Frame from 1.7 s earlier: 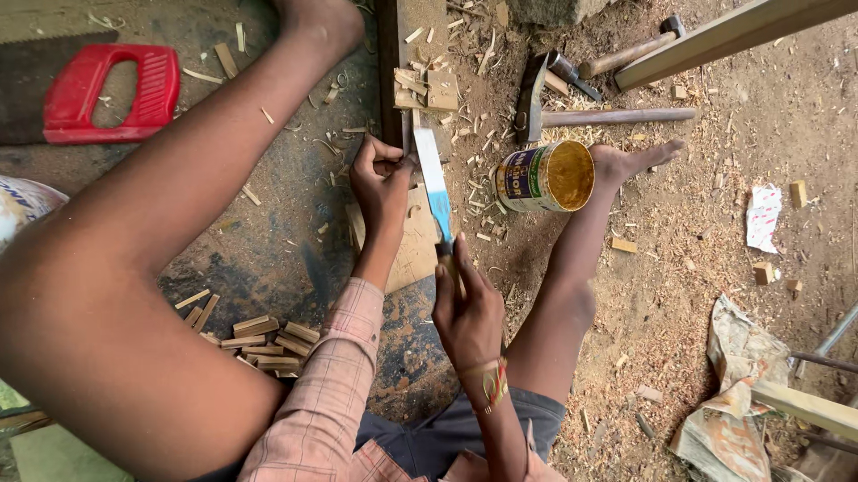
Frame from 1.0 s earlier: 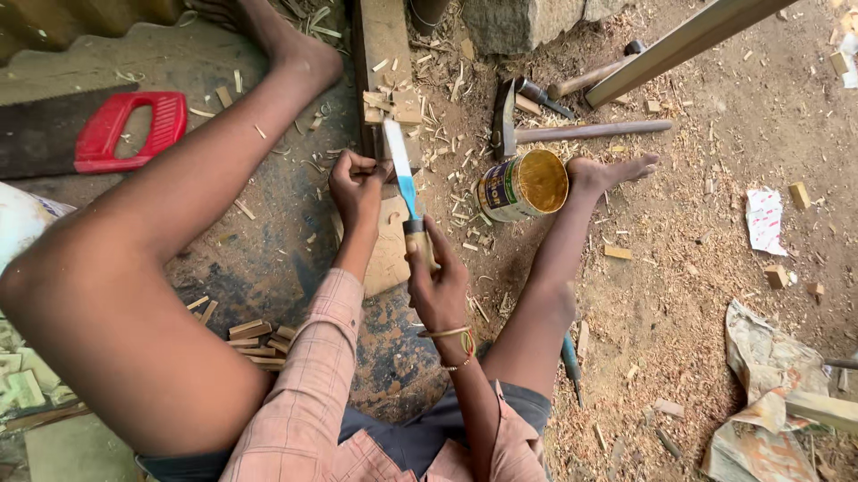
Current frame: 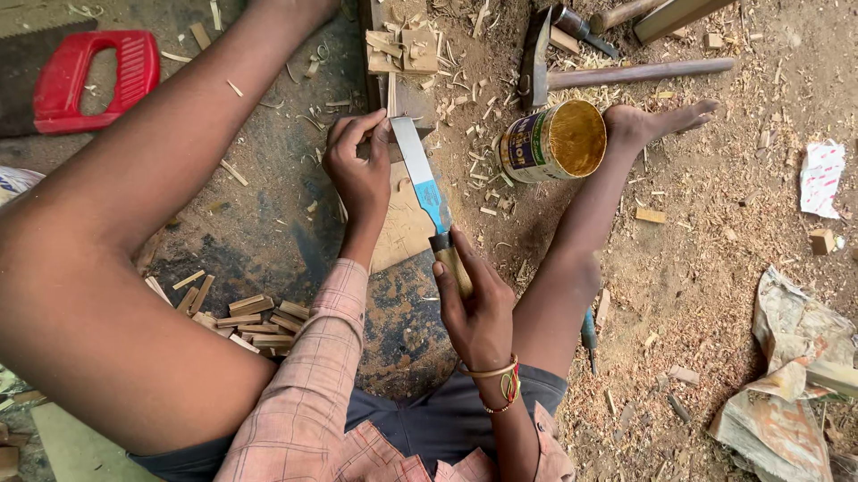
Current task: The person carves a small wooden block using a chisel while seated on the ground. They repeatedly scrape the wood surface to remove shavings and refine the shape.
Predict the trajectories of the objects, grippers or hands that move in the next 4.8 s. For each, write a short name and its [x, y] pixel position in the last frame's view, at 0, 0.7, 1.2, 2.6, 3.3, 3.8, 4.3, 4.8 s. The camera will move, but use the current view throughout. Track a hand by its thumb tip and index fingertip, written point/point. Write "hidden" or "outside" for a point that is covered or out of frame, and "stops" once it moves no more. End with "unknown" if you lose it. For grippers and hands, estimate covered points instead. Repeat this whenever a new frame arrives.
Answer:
chisel with blue and silver blade and wooden handle: [433, 209] [422, 197] [414, 184] [412, 182] [394, 145] [425, 190] [408, 177] [402, 156]
left hand: [385, 121]/[381, 112] [380, 121]/[375, 113] [375, 130]/[373, 120] [377, 117]/[368, 117] [374, 121]/[367, 121] [379, 129]/[370, 134] [375, 123]/[370, 121] [375, 125]/[369, 123]
right hand: [440, 263]/[457, 226] [432, 254]/[447, 217] [423, 250]/[438, 210] [425, 241]/[446, 214] [401, 217]/[422, 188] [434, 260]/[451, 225] [415, 243]/[430, 202] [410, 226]/[423, 186]

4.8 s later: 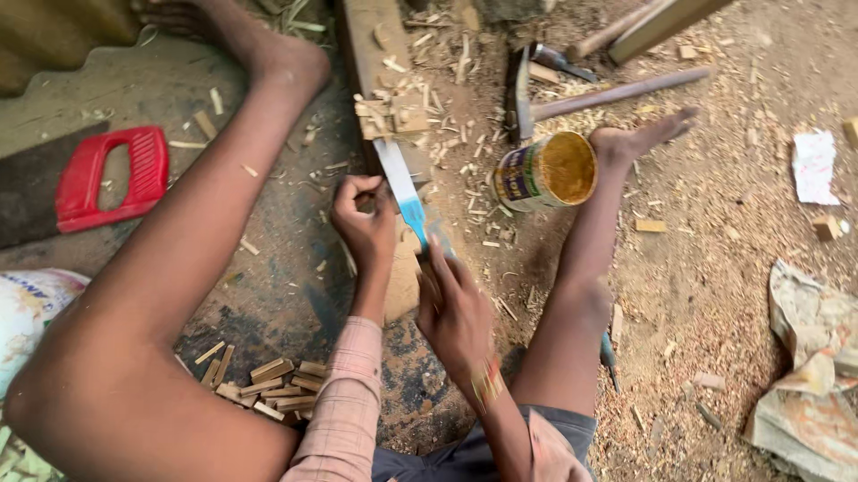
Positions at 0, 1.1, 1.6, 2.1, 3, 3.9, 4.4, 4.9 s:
chisel with blue and silver blade and wooden handle: [414, 218] [437, 259] [431, 256] [418, 228] [456, 262] [468, 270] [440, 257] [425, 241]
left hand: [383, 186]/[378, 185] [381, 184]/[381, 178] [384, 186]/[379, 176] [382, 184]/[360, 157] [384, 186]/[383, 173] stops
right hand: [428, 282]/[437, 244] [447, 318]/[462, 278] [443, 315]/[454, 279] [436, 287]/[440, 254] [458, 321]/[474, 283] [471, 327]/[491, 291] [449, 311]/[465, 275] [439, 296]/[448, 264]

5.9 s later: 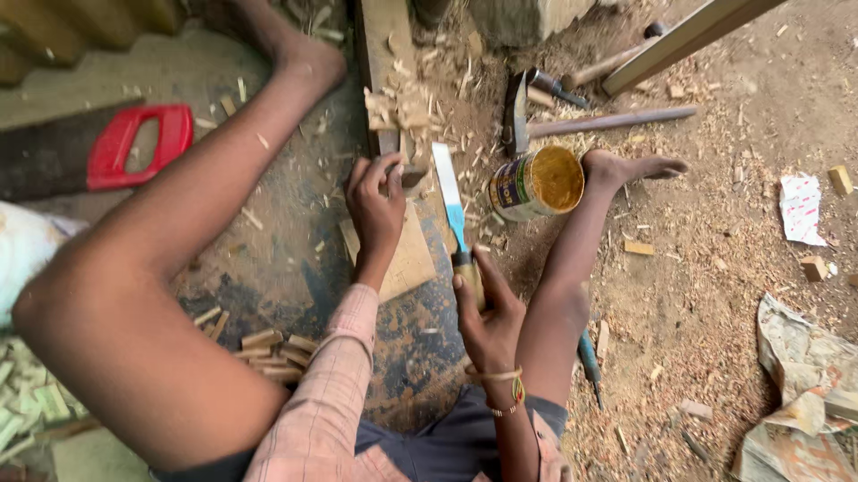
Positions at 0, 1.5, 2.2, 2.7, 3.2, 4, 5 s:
chisel with blue and silver blade and wooden handle: [457, 225] [434, 220] [428, 203] [423, 189] [439, 218] [429, 203] [449, 259]
small thin wooden block: [402, 147] [398, 140] [394, 131] [397, 135] [401, 140] [396, 127] [395, 136]
left hand: [393, 174]/[394, 164] [395, 167]/[391, 161] [392, 163]/[387, 161] [390, 157]/[387, 157] [395, 166]/[393, 163] [392, 158]/[388, 158] [393, 166]/[397, 150]
right hand: [459, 278]/[476, 247] [443, 269]/[457, 239] [440, 257]/[450, 226] [429, 242]/[442, 207] [454, 269]/[467, 241] [438, 252]/[453, 223] [459, 309]/[476, 279]

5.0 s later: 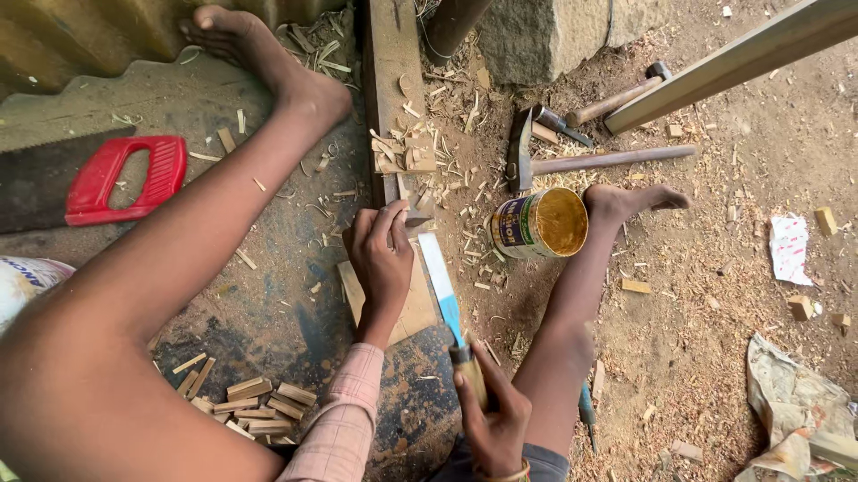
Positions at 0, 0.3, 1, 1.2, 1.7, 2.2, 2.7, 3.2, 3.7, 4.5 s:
chisel with blue and silver blade and wooden handle: [452, 319] [462, 341] [430, 278] [433, 276] [418, 253] [423, 259] [424, 262] [425, 257] [423, 259] [446, 266]
left hand: [397, 219]/[403, 204] [397, 220]/[397, 206] [390, 218]/[387, 214] [395, 216]/[391, 214] [390, 211]/[389, 211] [391, 212]/[387, 213] [389, 218]/[387, 213] [393, 219]/[391, 218] [390, 218]/[389, 217] [390, 215]/[388, 206]
right hand: [461, 375]/[480, 342] [469, 399]/[486, 367] [438, 332]/[450, 298] [442, 331]/[451, 299] [420, 308]/[433, 273] [429, 314]/[443, 278] [436, 323]/[445, 288] [433, 313]/[444, 278] [431, 317]/[445, 283] [449, 318]/[468, 286]

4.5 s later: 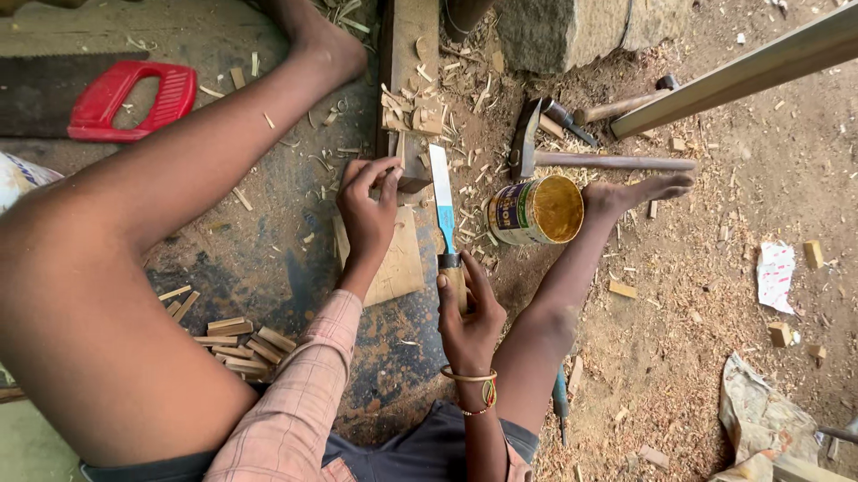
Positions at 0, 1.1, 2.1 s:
chisel with blue and silver blade and wooden handle: [446, 228] [421, 207] [465, 264]
left hand: [397, 171]/[395, 162] [396, 167]/[395, 163] [391, 143]/[408, 147]
right hand: [443, 279]/[465, 251] [421, 262]/[438, 235] [463, 317]/[479, 291]

